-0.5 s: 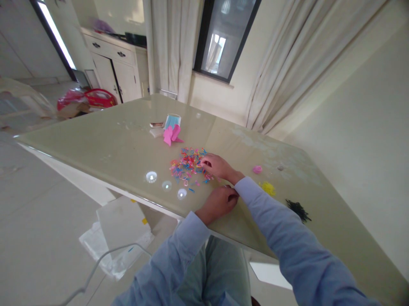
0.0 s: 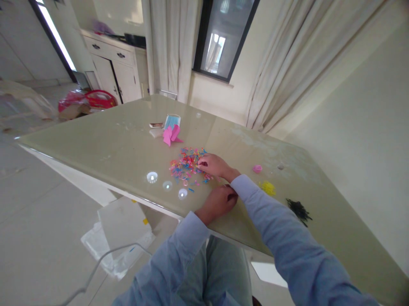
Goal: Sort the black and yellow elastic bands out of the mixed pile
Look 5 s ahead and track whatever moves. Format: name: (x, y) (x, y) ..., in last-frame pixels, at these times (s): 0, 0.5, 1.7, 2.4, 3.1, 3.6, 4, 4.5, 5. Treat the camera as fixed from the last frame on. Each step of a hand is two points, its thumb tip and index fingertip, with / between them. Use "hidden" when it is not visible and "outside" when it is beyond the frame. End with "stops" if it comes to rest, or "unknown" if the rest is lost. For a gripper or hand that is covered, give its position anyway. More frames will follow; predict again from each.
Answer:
yellow elastic band: hidden (200, 164) (284, 190) (273, 191) hidden hidden hidden hidden hidden
yellow elastic band: hidden hidden hidden hidden hidden hidden hidden (237, 167) (280, 191)
left hand: (235, 197)/(241, 200) (235, 196)/(241, 199) (237, 195)/(235, 196) (237, 195)/(236, 196) (202, 159)/(201, 160) (199, 151)/(199, 154) (199, 149)/(199, 151) (237, 166)/(231, 170) (283, 188)/(276, 192)
right hand: (199, 166)/(199, 167) (201, 164)/(201, 167) (288, 191)/(286, 188) (276, 192)/(273, 191) (262, 201)/(258, 201) stops

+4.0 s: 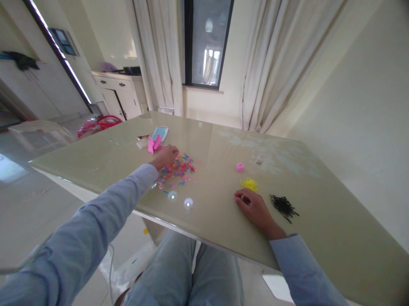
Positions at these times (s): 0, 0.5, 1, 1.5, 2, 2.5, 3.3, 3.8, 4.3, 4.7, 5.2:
yellow elastic band: hidden (197, 165) (236, 183) (251, 180) hidden hidden hidden hidden hidden hidden hidden
yellow elastic band: hidden hidden hidden hidden hidden hidden hidden hidden hidden (183, 159) (232, 181)
left hand: (177, 153)/(179, 156) (195, 163)/(194, 168) (236, 179)/(235, 184) (252, 177)/(251, 181) (244, 178)/(246, 178) (203, 188)/(205, 190) (199, 194)/(205, 194) (198, 194)/(205, 196) (199, 192)/(205, 194) (198, 191)/(203, 192) (199, 191)/(201, 192)
right hand: (238, 197)/(235, 198) (238, 198)/(235, 198) (238, 199)/(235, 198) (238, 199)/(235, 198) (237, 199)/(235, 198) (238, 197)/(237, 197) (182, 159)/(179, 159) (178, 158)/(178, 162) (179, 157)/(177, 159) (185, 156)/(183, 160) (233, 181)/(230, 186)

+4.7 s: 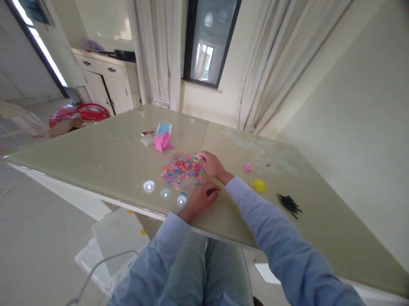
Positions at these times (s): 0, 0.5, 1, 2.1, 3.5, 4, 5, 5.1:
yellow elastic band: (197, 159) (259, 183) (283, 193) hidden hidden hidden hidden hidden
left hand: (217, 192)/(221, 192) (219, 192)/(219, 193) (219, 192)/(217, 192) (220, 192)/(217, 192) (171, 165)/(171, 166) (170, 165)/(171, 166) (172, 169)/(172, 168) (176, 169)/(175, 168)
right hand: (200, 157)/(197, 160) (262, 184)/(256, 188) (287, 194)/(278, 198) (267, 185)/(264, 184) (249, 196)/(244, 196) stops

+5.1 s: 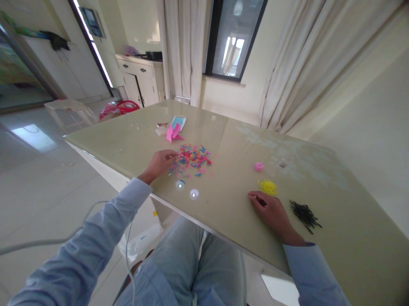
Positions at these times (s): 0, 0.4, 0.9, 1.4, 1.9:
yellow elastic band: hidden (216, 169) (268, 199) (271, 183) hidden
left hand: (179, 158)/(179, 158) (214, 171)/(212, 168) (265, 200)/(265, 196) (270, 183)/(270, 184) (267, 180)/(270, 181)

